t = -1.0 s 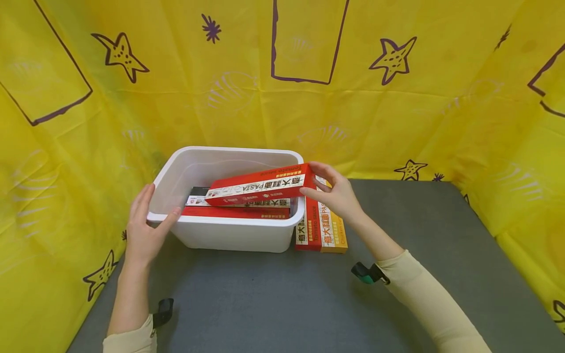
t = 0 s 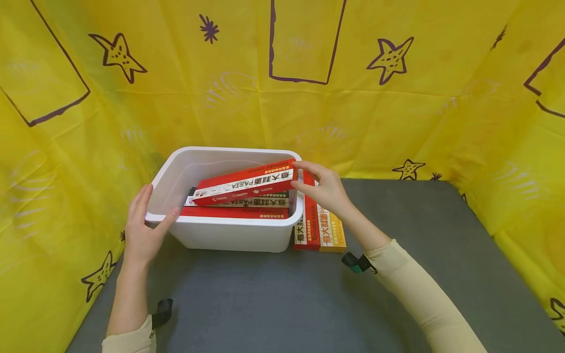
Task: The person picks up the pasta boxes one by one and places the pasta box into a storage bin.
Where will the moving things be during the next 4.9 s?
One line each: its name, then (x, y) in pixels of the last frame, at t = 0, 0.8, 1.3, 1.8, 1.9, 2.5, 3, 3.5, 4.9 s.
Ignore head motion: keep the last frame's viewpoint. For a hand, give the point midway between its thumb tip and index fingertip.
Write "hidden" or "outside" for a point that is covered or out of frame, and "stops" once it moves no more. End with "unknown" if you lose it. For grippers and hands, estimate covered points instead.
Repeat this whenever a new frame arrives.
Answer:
red pasta box: (245, 183) (236, 196) stops
yellow pasta box: (329, 218) (329, 218) (329, 218) (329, 218) (329, 218) (327, 204) (328, 204) (333, 205) (341, 206)
right hand: (289, 174) (316, 181) (331, 197) (331, 217) (330, 221) (325, 229) (324, 229) (336, 231) (348, 234)

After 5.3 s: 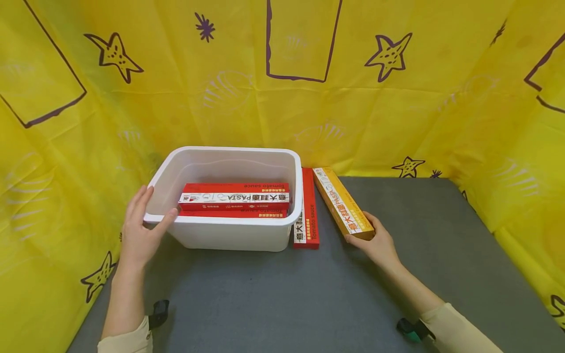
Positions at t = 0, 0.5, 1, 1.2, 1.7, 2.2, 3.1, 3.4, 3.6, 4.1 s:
yellow pasta box: (343, 202) (346, 198) (350, 194) (352, 195) (358, 194) (366, 183) (339, 175) (319, 183) (307, 190) (291, 196)
right hand: (353, 225) (360, 217) (369, 210) (373, 207) (387, 201) (403, 192) (394, 183) (377, 188) (365, 189) (342, 186)

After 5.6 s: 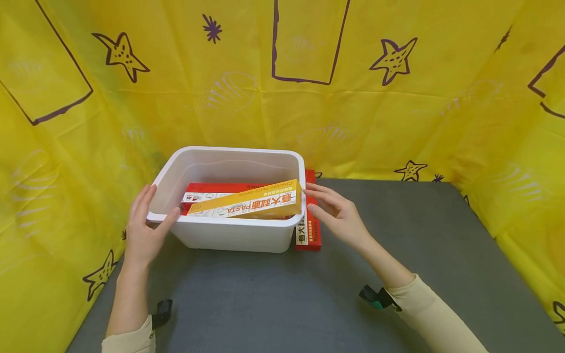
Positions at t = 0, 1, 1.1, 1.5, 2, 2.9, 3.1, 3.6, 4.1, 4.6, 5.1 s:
yellow pasta box: (248, 203) (234, 211) stops
red pasta box: (310, 214) (310, 214) (310, 214) (310, 214) (310, 214) (310, 205) (310, 205) (310, 205) (312, 202) (319, 201) (328, 199)
right hand: (306, 201) (316, 203) (317, 204) (319, 212) (313, 224) (304, 231) (303, 231) (303, 232) (310, 226) (319, 221) (331, 212)

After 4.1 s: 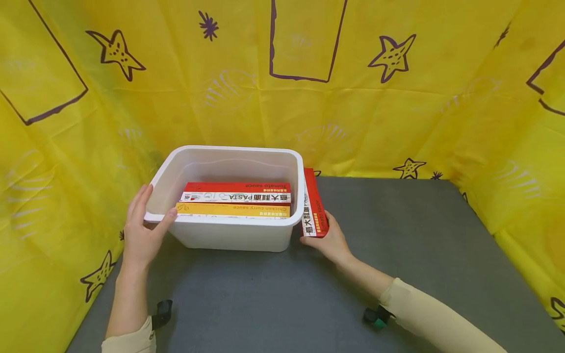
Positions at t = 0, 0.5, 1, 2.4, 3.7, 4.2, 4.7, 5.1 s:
red pasta box: (312, 202) (317, 200) (325, 197) (346, 188) (316, 191) (300, 198) (285, 197) (278, 196)
right hand: (309, 225) (318, 220) (331, 211) (369, 195) (369, 190) (355, 187) (339, 181) (332, 181)

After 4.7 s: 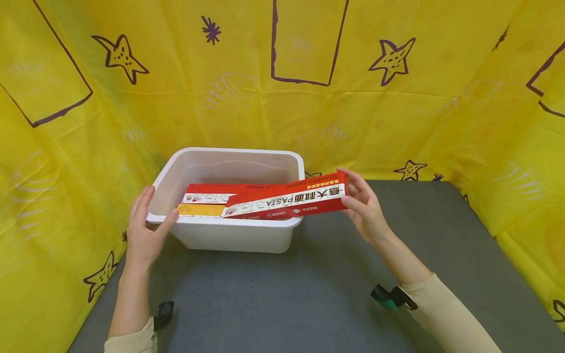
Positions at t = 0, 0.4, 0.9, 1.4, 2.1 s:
red pasta box: (286, 198) (279, 197) (265, 199) (255, 201) (231, 209)
right hand: (339, 182) (332, 182) (321, 186) (310, 190) unknown

